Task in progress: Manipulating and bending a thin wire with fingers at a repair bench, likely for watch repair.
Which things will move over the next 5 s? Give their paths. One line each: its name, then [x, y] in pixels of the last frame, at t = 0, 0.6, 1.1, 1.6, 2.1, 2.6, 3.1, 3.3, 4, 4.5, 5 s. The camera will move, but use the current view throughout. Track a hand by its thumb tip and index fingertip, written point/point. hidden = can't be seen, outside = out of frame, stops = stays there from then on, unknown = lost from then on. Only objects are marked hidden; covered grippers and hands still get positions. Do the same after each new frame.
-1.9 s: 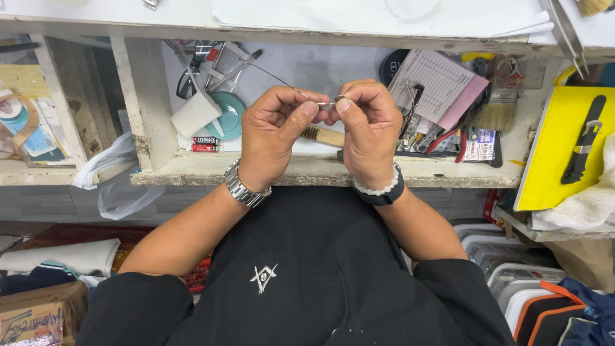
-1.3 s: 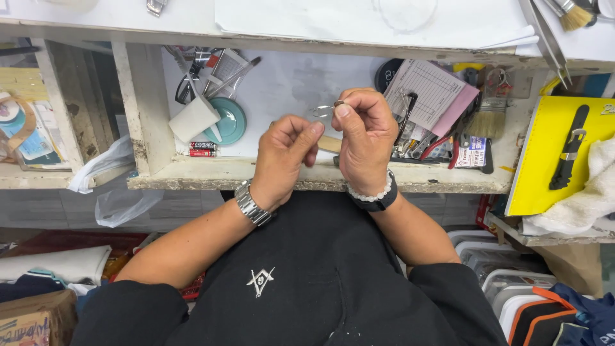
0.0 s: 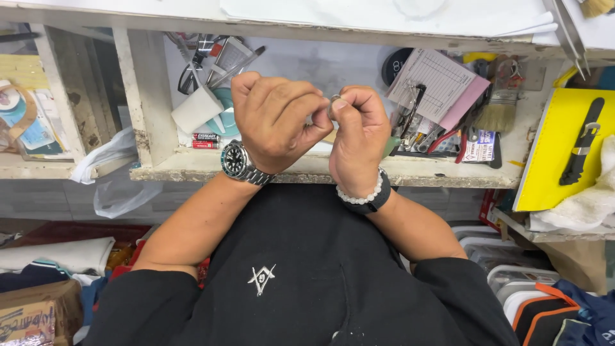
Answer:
thin metal spring wire: [326, 103] [332, 99] [333, 96] [330, 101] [323, 86] [321, 91] [310, 82] [319, 118] [318, 109] [319, 120] [316, 121]
small round metal watch part: [334, 104] [342, 96] [338, 96] [331, 102] [317, 86] [314, 106] [300, 109] [302, 113] [300, 107] [309, 123] [311, 128]
left hand: [316, 96]/[323, 103] [329, 100]/[327, 88] [329, 101]/[328, 93] [325, 98]/[327, 94] [312, 86]/[311, 90] [312, 106]/[309, 106] [301, 107]/[299, 109] [302, 108]/[297, 110] [297, 106]/[294, 110] [310, 121]/[306, 124] [308, 125]/[307, 129]
right hand: [339, 102]/[339, 109] [344, 98]/[347, 103] [342, 97]/[345, 102] [331, 100]/[338, 102] [324, 99]/[332, 88] [322, 111]/[325, 102] [318, 120]/[322, 100] [317, 119]/[316, 107] [323, 113]/[324, 99] [328, 116]/[319, 115] [326, 117]/[318, 118]

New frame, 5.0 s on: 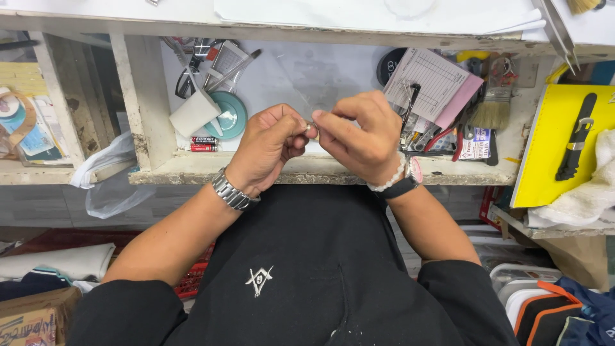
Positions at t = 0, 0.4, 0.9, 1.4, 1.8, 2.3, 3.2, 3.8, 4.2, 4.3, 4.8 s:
small round metal watch part: [308, 126] [308, 123] [309, 121] [318, 125] [320, 131] [310, 127] [302, 133] stops
left hand: [306, 124]/[304, 128] [304, 123]/[305, 125] [300, 114]/[310, 108] [309, 123]/[314, 116] [315, 125]/[320, 121] [308, 129]/[309, 127] [301, 134]/[302, 132] stops
right hand: [323, 114]/[314, 116] [334, 110]/[328, 115] [325, 112]/[320, 112] [325, 111]/[319, 112] [329, 114]/[320, 119] [344, 111]/[335, 113] [344, 113]/[336, 116] [331, 119]/[327, 126] [335, 112]/[329, 107] [327, 116]/[322, 109] [334, 119]/[329, 125]

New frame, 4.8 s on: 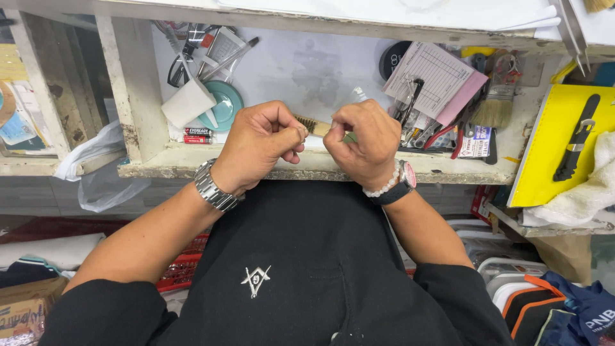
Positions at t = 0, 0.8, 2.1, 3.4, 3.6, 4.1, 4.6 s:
small round metal watch part: [303, 133] [313, 129] [314, 119] [315, 113] [315, 113] stops
left hand: [304, 135]/[305, 132] [301, 121]/[302, 135] [310, 114]/[310, 101] [306, 107]/[279, 115] [308, 107]/[282, 123] [309, 112]/[288, 133] [316, 117]/[306, 99]
right hand: [336, 116]/[331, 122] [333, 113]/[316, 115] [325, 111]/[324, 115] [312, 116]/[317, 101] [312, 115]/[318, 100] [320, 116]/[322, 108] [324, 114]/[324, 111]

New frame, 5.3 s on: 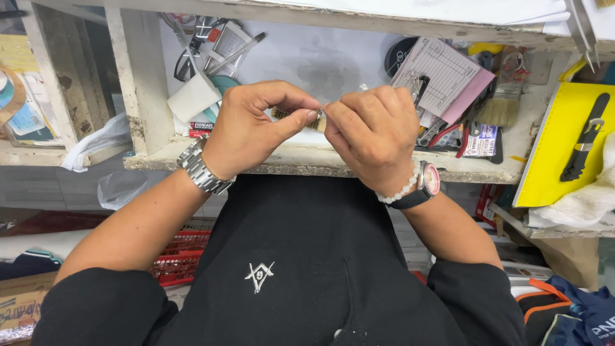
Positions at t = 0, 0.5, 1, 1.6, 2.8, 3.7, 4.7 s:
thin metal spring wire: [322, 110] [321, 111] [323, 114] [320, 114] [316, 110] [323, 108] [322, 73]
small round metal watch part: [319, 114] [318, 118] [319, 118] [317, 119] [317, 113] [325, 111] [331, 97]
left hand: [312, 114]/[318, 107] [314, 115]/[315, 100] [318, 116]/[305, 99] [317, 116]/[299, 99] [306, 110]/[277, 99] [314, 107]/[279, 116] [321, 102]/[332, 94]
right hand: [331, 100]/[328, 109] [329, 102]/[326, 110] [342, 105]/[331, 113] [336, 105]/[327, 112] [325, 117]/[321, 109] [328, 114]/[331, 109] [336, 99]/[335, 100]

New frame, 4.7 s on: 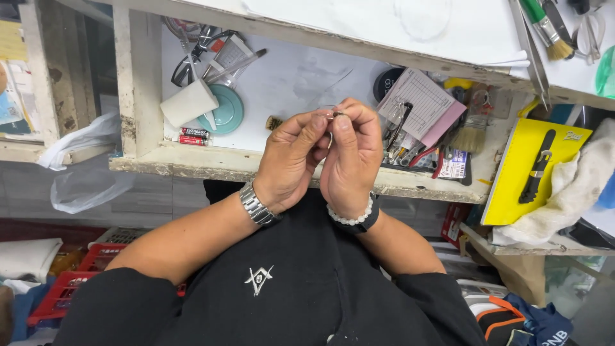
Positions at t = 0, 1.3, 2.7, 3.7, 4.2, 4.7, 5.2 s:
thin metal spring wire: [327, 92] [320, 105] [291, 84] [322, 103] [330, 114] [336, 114] [350, 117]
small round metal watch part: [337, 114] [338, 113] [325, 123] [340, 111] [343, 112] [337, 114] [344, 117]
left hand: [322, 119]/[331, 113] [326, 113]/[333, 110] [320, 123]/[318, 116] [333, 110]/[337, 105] [329, 123]/[314, 114] [336, 117]/[332, 119] [338, 114]/[339, 116]
right hand: [342, 116]/[340, 118] [344, 117]/[341, 117] [329, 123]/[331, 125] [343, 112]/[344, 114] [349, 112]/[349, 114] [339, 116]/[343, 115] [357, 119]/[361, 110]

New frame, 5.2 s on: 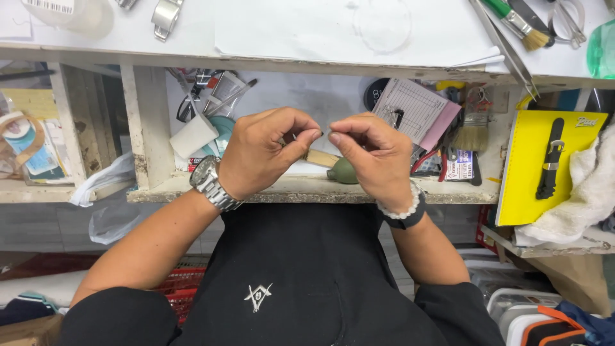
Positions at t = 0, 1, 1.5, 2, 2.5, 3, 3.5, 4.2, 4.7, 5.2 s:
thin metal spring wire: [328, 132] [345, 129] [340, 119] [333, 129] [324, 150] [318, 142] [316, 153] [313, 164] [311, 162] hidden
small round metal watch part: [321, 133] [313, 35] stops
left hand: [313, 130]/[313, 132] [334, 62]/[329, 56] [327, 129]/[335, 107] [328, 137]/[329, 136] [315, 149]/[319, 152] [305, 145]/[311, 154] [312, 152]/[314, 165] [309, 160]/[301, 181] [307, 157]/[307, 175] [296, 146]/[297, 165]
right hand: [335, 133]/[337, 124] [359, 115]/[365, 108] [350, 119]/[358, 102] [332, 126]/[333, 114] [331, 140]/[326, 141] [328, 139]/[331, 133] [319, 145]/[318, 145] [322, 152]/[315, 157] [316, 150]/[315, 150] [329, 143]/[328, 134]

